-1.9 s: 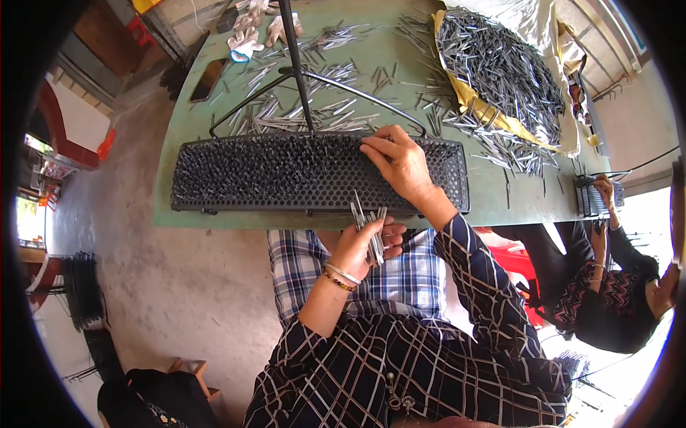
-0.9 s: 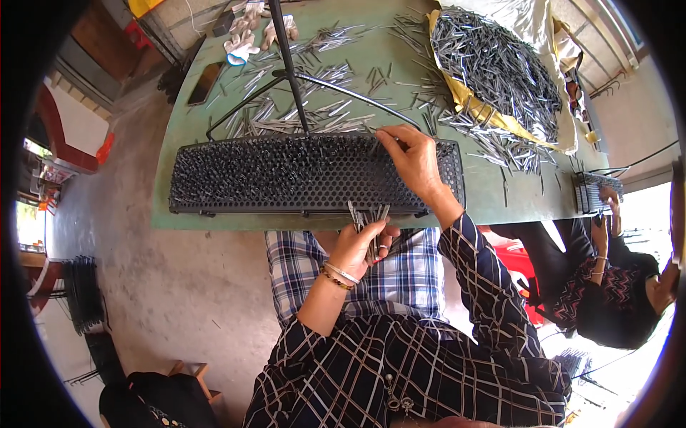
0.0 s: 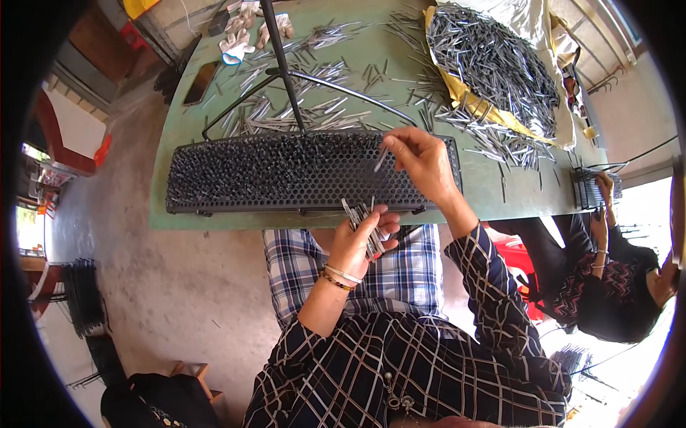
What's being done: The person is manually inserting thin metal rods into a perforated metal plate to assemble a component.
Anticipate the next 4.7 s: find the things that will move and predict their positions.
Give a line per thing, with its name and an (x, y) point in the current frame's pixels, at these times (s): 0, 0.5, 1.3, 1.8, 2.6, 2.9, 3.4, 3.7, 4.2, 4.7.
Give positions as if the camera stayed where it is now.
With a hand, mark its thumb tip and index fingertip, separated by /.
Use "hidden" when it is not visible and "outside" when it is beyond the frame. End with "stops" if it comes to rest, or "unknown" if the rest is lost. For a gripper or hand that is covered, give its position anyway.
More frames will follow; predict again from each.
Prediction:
thin metal rod: (381, 159) (374, 128) hidden hidden hidden hidden hidden hidden hidden hidden
thin metal rod: hidden hidden hidden hidden hidden hidden hidden (388, 215) (394, 181) (398, 148)
left hand: (374, 213)/(384, 209) (374, 216)/(384, 212) (377, 217)/(389, 213) (379, 217)/(390, 214) (389, 209)/(400, 207) (382, 219)/(391, 218) (381, 216)/(391, 213) (383, 213)/(394, 210) (382, 206)/(389, 203) (391, 215)/(398, 211)
right hand: (389, 144)/(385, 142) (388, 134)/(388, 127) (388, 141)/(385, 137) (381, 152)/(378, 142) (400, 137)/(399, 133) (392, 144)/(393, 136) (384, 170)/(387, 163) (387, 193)/(386, 194) (399, 159)/(396, 159) (406, 137)/(405, 132)

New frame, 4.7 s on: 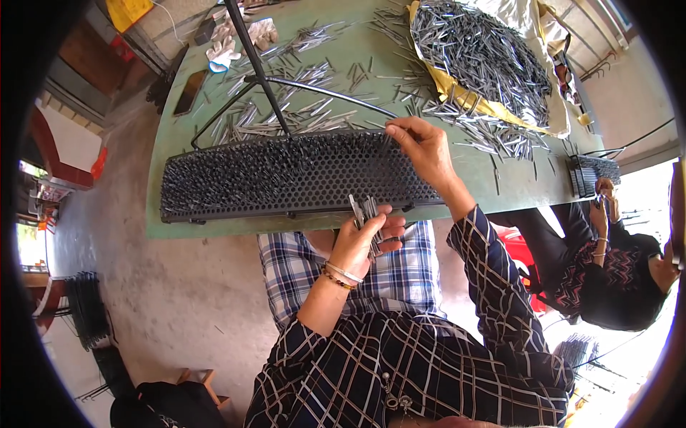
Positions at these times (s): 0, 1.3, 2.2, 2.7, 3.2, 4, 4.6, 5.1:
thin metal rod: hidden hidden hidden hidden hidden (382, 221) (388, 201) (394, 139)
right hand: (391, 133)/(390, 129) (388, 136)/(383, 130) (386, 143)/(385, 136) (384, 146)/(382, 138) (387, 144)/(387, 136) (380, 200)/(382, 200) (392, 177)/(389, 178) (404, 134)/(401, 130)

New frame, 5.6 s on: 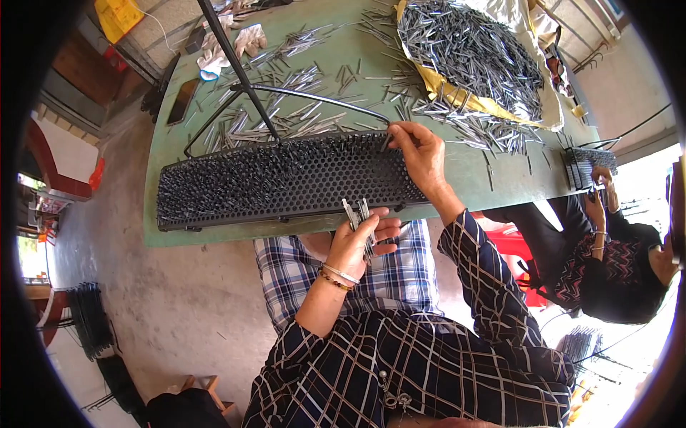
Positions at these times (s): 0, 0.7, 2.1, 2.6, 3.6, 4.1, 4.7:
thin metal rod: hidden hidden (384, 211) (396, 142) hidden hidden hidden
right hand: (395, 131)/(394, 128) (387, 144)/(387, 134) (386, 188)/(385, 189) (406, 135)/(407, 131) (398, 146)/(399, 138) (400, 145)/(402, 138) (357, 211)/(358, 208)

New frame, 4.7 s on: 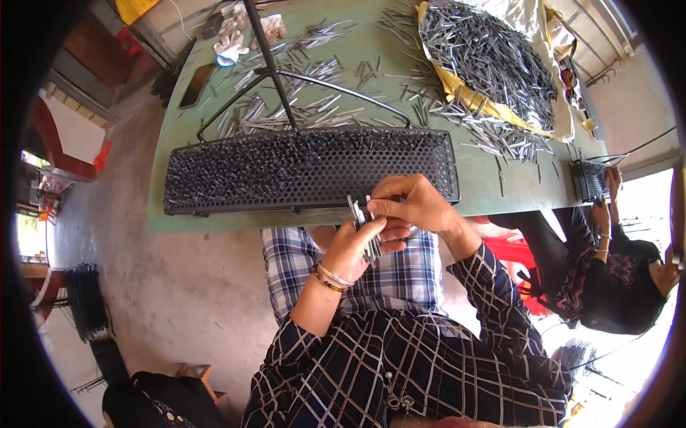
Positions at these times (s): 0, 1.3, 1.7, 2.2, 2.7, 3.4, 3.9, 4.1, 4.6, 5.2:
bundle of thin metal rods: (364, 226) (351, 231) (352, 231) (352, 232) (359, 235) (359, 243) (348, 232) (349, 233) (342, 226) (346, 226)
thin metal rod: hidden hidden hidden hidden hidden (352, 216) (341, 128) hidden hidden hidden
left hand: (381, 217)/(395, 212) (365, 227)/(379, 216) (365, 227)/(379, 216) (366, 227)/(381, 219) (372, 229)/(387, 219) (371, 226)/(389, 222) (355, 214)/(369, 211) (356, 216)/(370, 218) (353, 212)/(371, 217) (352, 211)/(365, 209)
right hand: (374, 206)/(374, 203) (335, 142)/(336, 136) (333, 149)/(333, 139) (402, 38)/(346, 25) (455, 22)/(394, 13) (351, 190)/(350, 195) (352, 132)/(354, 125) (351, 140)/(351, 134) (340, 196)/(346, 195) (339, 136)/(340, 131)

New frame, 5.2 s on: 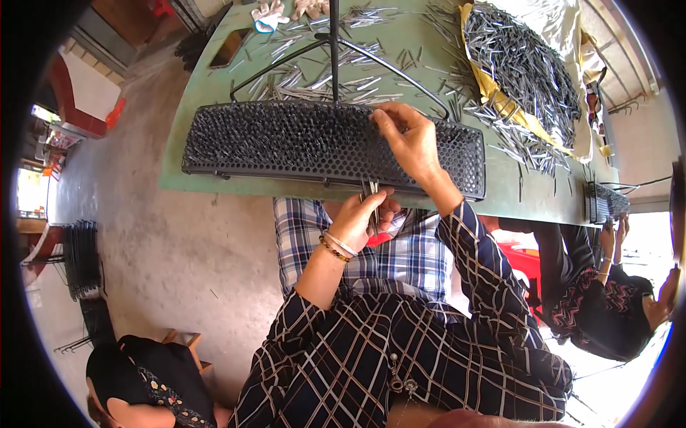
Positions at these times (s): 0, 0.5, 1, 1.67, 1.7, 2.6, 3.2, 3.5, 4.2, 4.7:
left hand: (381, 191)/(393, 192) (378, 195)/(389, 189) (379, 196)/(388, 189) (378, 188)/(385, 179) (378, 187)/(385, 178) (378, 197)/(388, 190) (380, 195)/(391, 191) stops
right hand: (381, 116)/(381, 111) (369, 134)/(365, 120) (371, 132)/(364, 120) (373, 175)/(373, 167) (373, 172)/(373, 165) (369, 131)/(370, 122) (395, 112)/(394, 105) (389, 121)/(389, 113) (373, 127)/(370, 119) (372, 129)/(375, 124)

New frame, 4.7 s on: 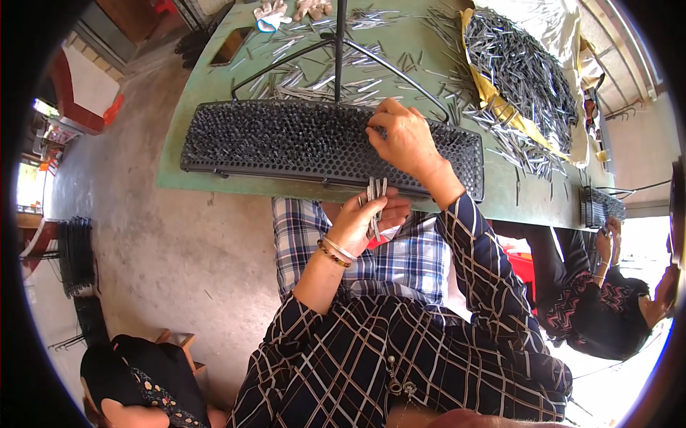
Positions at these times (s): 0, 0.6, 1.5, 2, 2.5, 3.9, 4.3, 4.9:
right hand: (373, 131)/(376, 126) (373, 128)/(374, 122) (374, 179)/(372, 175) (379, 120)/(380, 114) (375, 122)/(375, 115) (374, 126)/(374, 120) (374, 137)/(371, 128) (374, 141)/(370, 130)

